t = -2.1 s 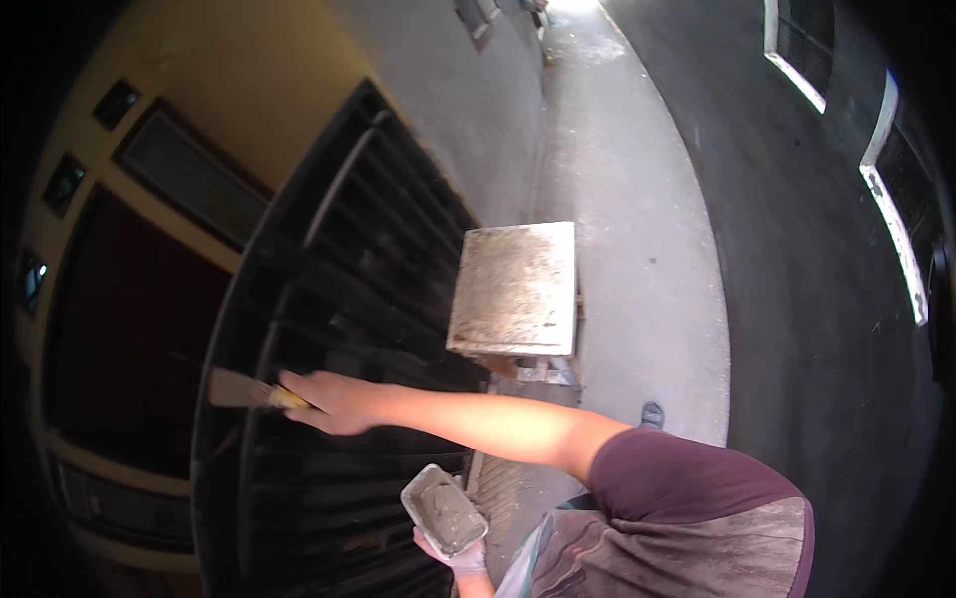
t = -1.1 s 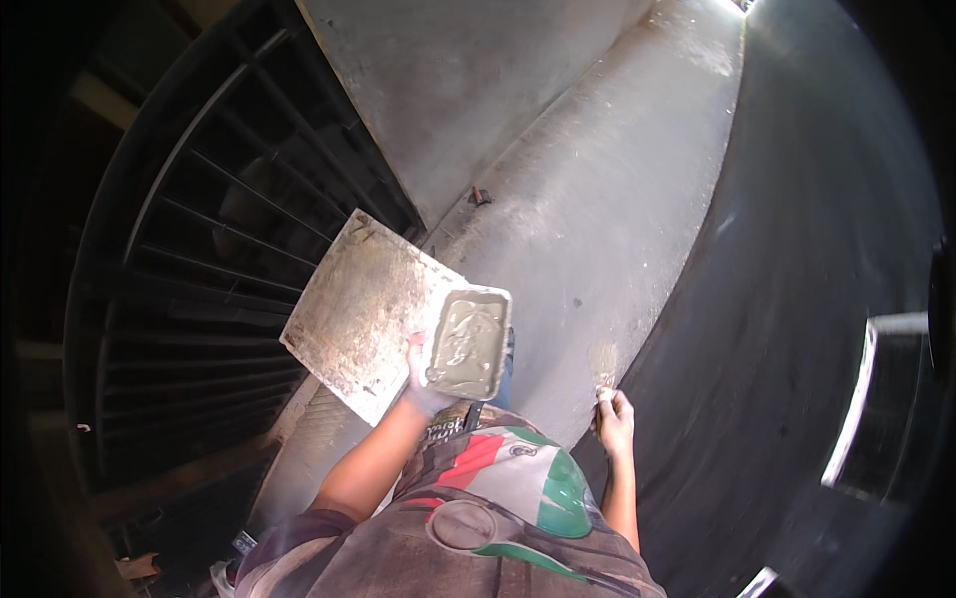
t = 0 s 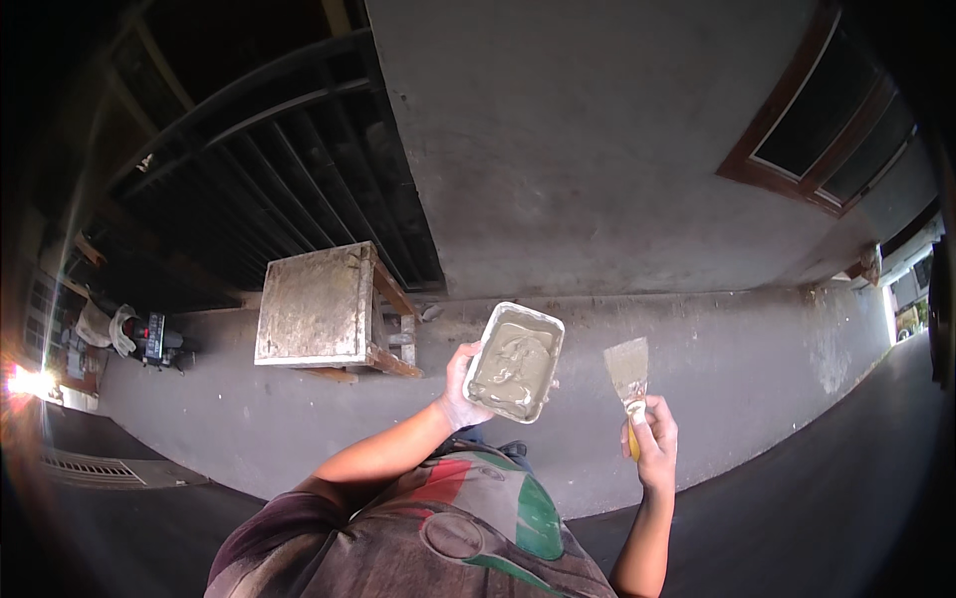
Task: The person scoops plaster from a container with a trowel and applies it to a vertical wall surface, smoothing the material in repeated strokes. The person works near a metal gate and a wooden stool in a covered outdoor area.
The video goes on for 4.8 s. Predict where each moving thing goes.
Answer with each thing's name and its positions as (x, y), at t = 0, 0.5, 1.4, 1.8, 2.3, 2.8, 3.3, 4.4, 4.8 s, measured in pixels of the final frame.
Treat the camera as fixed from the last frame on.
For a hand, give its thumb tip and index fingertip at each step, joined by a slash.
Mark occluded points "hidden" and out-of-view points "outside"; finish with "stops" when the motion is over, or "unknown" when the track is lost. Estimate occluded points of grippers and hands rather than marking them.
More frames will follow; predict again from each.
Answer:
white rectangular plaster tub: (514, 362) (476, 313) (457, 239) (477, 246) (506, 259) (499, 235) (512, 249) (488, 218) (480, 222)
yellow-handled putty knife: (633, 401) (560, 360) (495, 258) (515, 250) (524, 209) (511, 227) (523, 195) (480, 209) (487, 219)
left hand: (480, 340)/(533, 335) (441, 304)/(481, 297) (429, 241)/(464, 233) (449, 244)/(484, 237) (471, 253)/(507, 253) (468, 230)/(501, 224) (478, 240)/(523, 243) (454, 211)/(496, 208) (450, 211)/(489, 211)
right hand: (632, 411)/(631, 403) (567, 387)/(577, 345) (505, 269)/(509, 258) (528, 262)/(529, 246) (537, 219)/(531, 207) (533, 243)/(523, 225) (541, 192)/(529, 186) (500, 224)/(487, 207) (514, 218)/(501, 207)

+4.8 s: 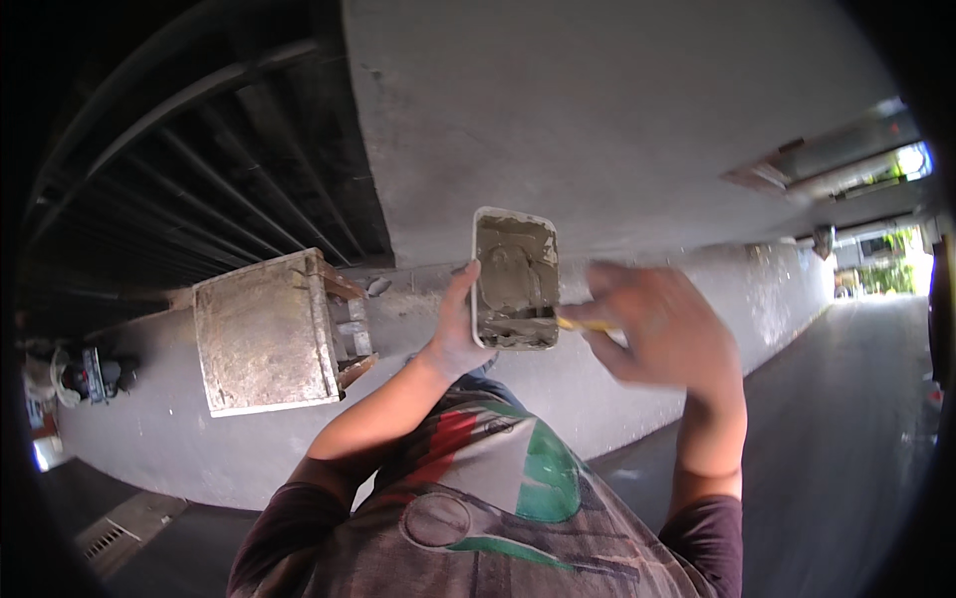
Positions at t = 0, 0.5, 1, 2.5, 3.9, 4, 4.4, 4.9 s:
white rectangular plaster tub: (515, 280) (516, 295) (480, 271) (465, 265) (486, 299) (482, 297) (499, 322) (489, 309)
yellow-handled putty knife: (556, 318) (544, 268) (541, 339) (580, 360) (543, 378) (542, 375) (554, 310) (563, 350)
left hand: (473, 262)/(523, 257) (457, 269)/(521, 268) (431, 254)/(487, 236) (417, 261)/(466, 234) (453, 304)/(490, 280) (447, 303)/(485, 278) (450, 316)/(503, 294) (445, 303)/(492, 284)
right hand: (598, 329)/(577, 302) (569, 283)/(544, 257) (586, 400)/(568, 353) (579, 396)/(602, 362) (571, 395)/(566, 377) (570, 391)/(565, 371) (591, 342)/(585, 312) (595, 357)/(592, 346)

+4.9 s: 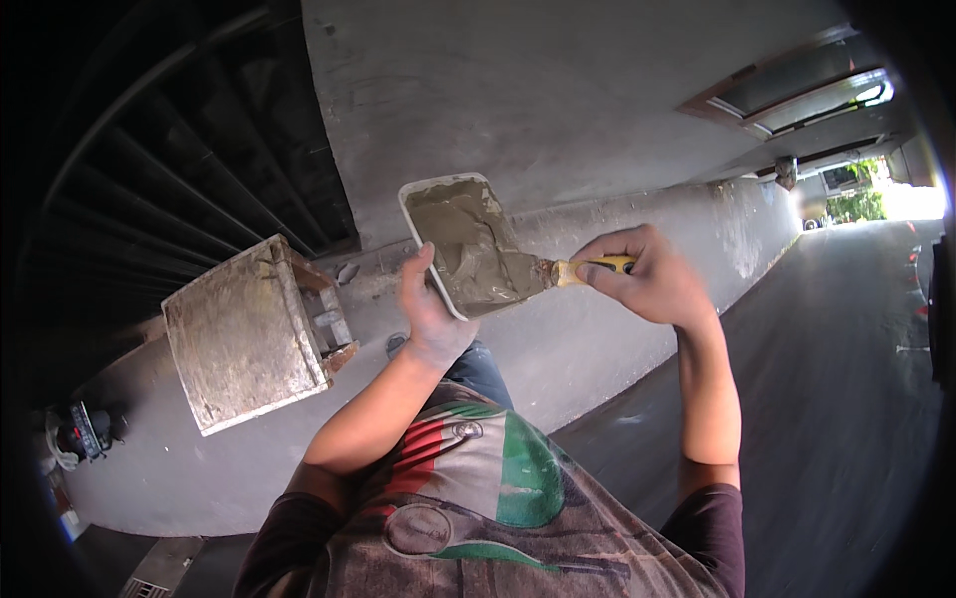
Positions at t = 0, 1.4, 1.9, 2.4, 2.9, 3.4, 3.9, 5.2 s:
white rectangular plaster tub: (465, 245) (436, 204) (432, 209) (421, 201) (433, 222) (417, 202) (422, 215) (450, 246)
yellow-handled putty knife: (550, 272) (512, 307) (556, 272) (542, 314) (512, 279) (506, 326) (548, 270) (510, 318)
left hand: (418, 246)/(463, 221) (386, 198)/(446, 175) (382, 208)/(431, 174) (367, 200)/(417, 169) (378, 218)/(428, 187) (368, 198)/(413, 178) (370, 221)/(419, 192) (385, 227)/(457, 209)
right hand: (585, 273)/(579, 265) (556, 365)/(534, 339) (570, 331)/(577, 295) (572, 351)/(567, 325) (561, 334)/(546, 285) (542, 371)/(533, 340) (584, 319)/(581, 277) (581, 367)/(532, 327)

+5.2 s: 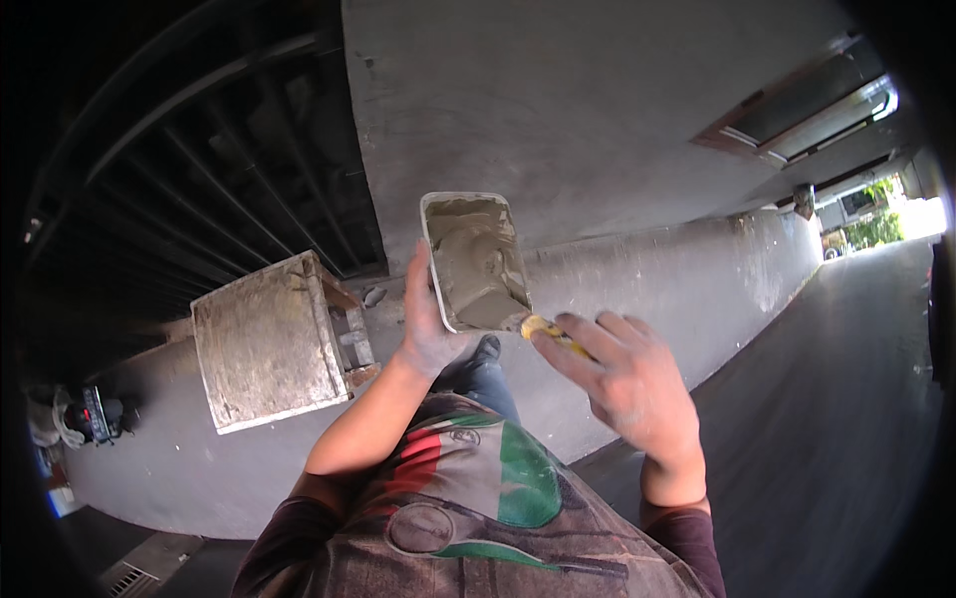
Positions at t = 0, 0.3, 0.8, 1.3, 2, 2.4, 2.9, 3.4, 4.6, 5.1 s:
white rectangular plaster tub: (475, 262) (507, 291) (489, 282) (490, 270) (484, 271) (477, 274) (521, 308) (494, 283) (466, 263) (456, 249)
yellow-handled putty knife: (527, 324) (535, 288) (497, 265) (513, 250) (512, 248) (523, 324) (553, 264) (532, 329) (543, 289) (545, 343)
left hand: (416, 241)/(483, 228) (450, 256)/(523, 265) (423, 251)/(504, 254) (419, 238)/(505, 244) (420, 249)/(496, 245) (418, 255)/(490, 247) (459, 272)/(533, 280) (420, 257)/(510, 255) (395, 255)/(471, 236) (388, 253)/(464, 226)
right hand: (593, 373)/(547, 332) (585, 294)/(553, 271) (539, 318)/(512, 280) (552, 308)/(523, 262) (547, 308)/(532, 262) (571, 377)/(540, 334) (591, 291)/(568, 259) (572, 385)/(542, 339) (587, 318)/(577, 286) (584, 364)/(572, 355)

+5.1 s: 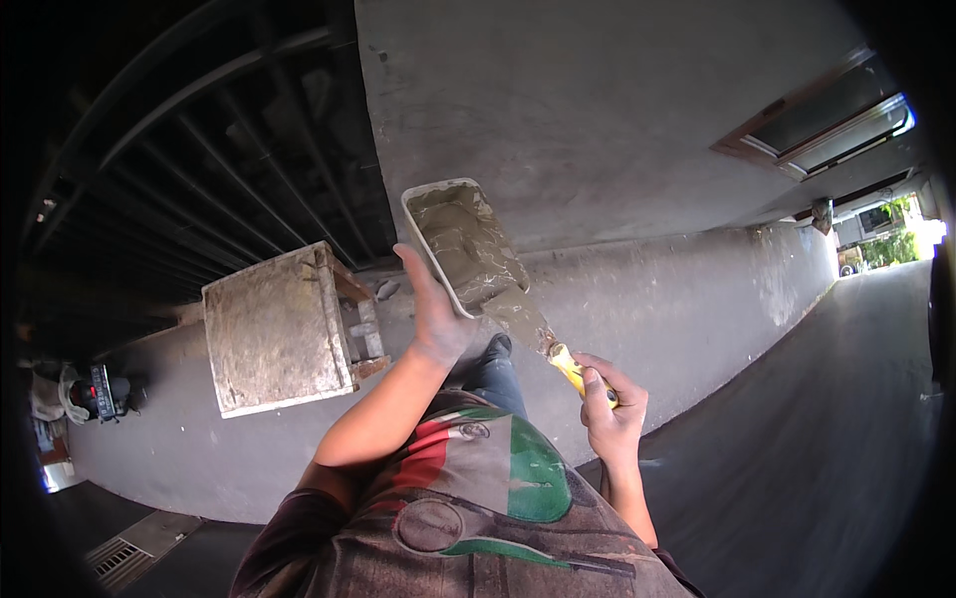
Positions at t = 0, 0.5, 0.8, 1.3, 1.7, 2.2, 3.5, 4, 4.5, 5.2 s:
white rectangular plaster tub: (463, 245) (466, 240) (455, 232) (447, 227) (454, 243) (449, 223) (473, 214) (433, 222) (413, 247) (466, 243)
yellow-handled putty knife: (550, 345) (539, 305) (518, 315) (566, 343) (525, 323) (514, 357) (519, 313) (614, 332) (529, 319) (559, 272)
left hand: (395, 246)/(473, 223) (387, 245)/(469, 215) (375, 239)/(456, 206) (371, 236)/(443, 203) (377, 249)/(463, 219) (380, 234)/(446, 203) (385, 219)/(472, 187) (356, 238)/(436, 187) (356, 270)/(416, 217) (403, 252)/(464, 208)
right hand: (588, 369)/(576, 358) (562, 359)/(565, 321) (551, 380)/(532, 345) (580, 389)/(582, 357) (516, 349)/(513, 349) (512, 375)/(516, 378) (519, 345)/(542, 311) (623, 357)/(629, 345) (550, 331)/(549, 320) (567, 287)/(567, 274)

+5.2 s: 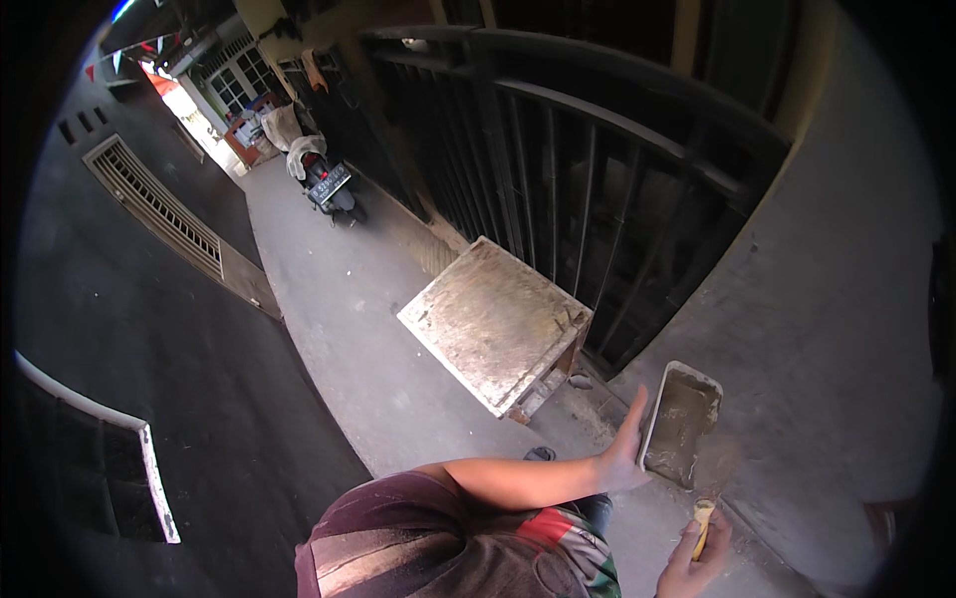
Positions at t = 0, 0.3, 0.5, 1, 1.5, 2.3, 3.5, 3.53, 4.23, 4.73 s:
white rectangular plaster tub: (681, 425) (719, 444) (724, 443) (698, 450) (687, 463) (715, 488) (720, 487) (719, 487) (747, 469) (748, 464)
yellow-handled putty knife: (705, 501) (741, 502) (770, 479) (756, 459) (743, 480) (764, 514) (740, 490) (740, 491) (776, 509) (797, 489)
left hand: (645, 388)/(703, 402) (688, 410)/(735, 426) (702, 406)/(737, 423) (673, 426)/(705, 433) (669, 441)/(694, 452) (704, 460)/(727, 480) (714, 449)/(741, 474) (714, 448)/(740, 473) (733, 430)/(767, 444) (737, 424)/(770, 441)
right hand: (699, 515)/(706, 506) (738, 524)/(755, 508) (765, 508)/(781, 488) (762, 477)/(768, 460) (755, 486)/(754, 481) (775, 523)/(775, 517) (753, 498)/(747, 494) (751, 498)/(745, 494) (773, 533)/(791, 515) (798, 507)/(806, 498)

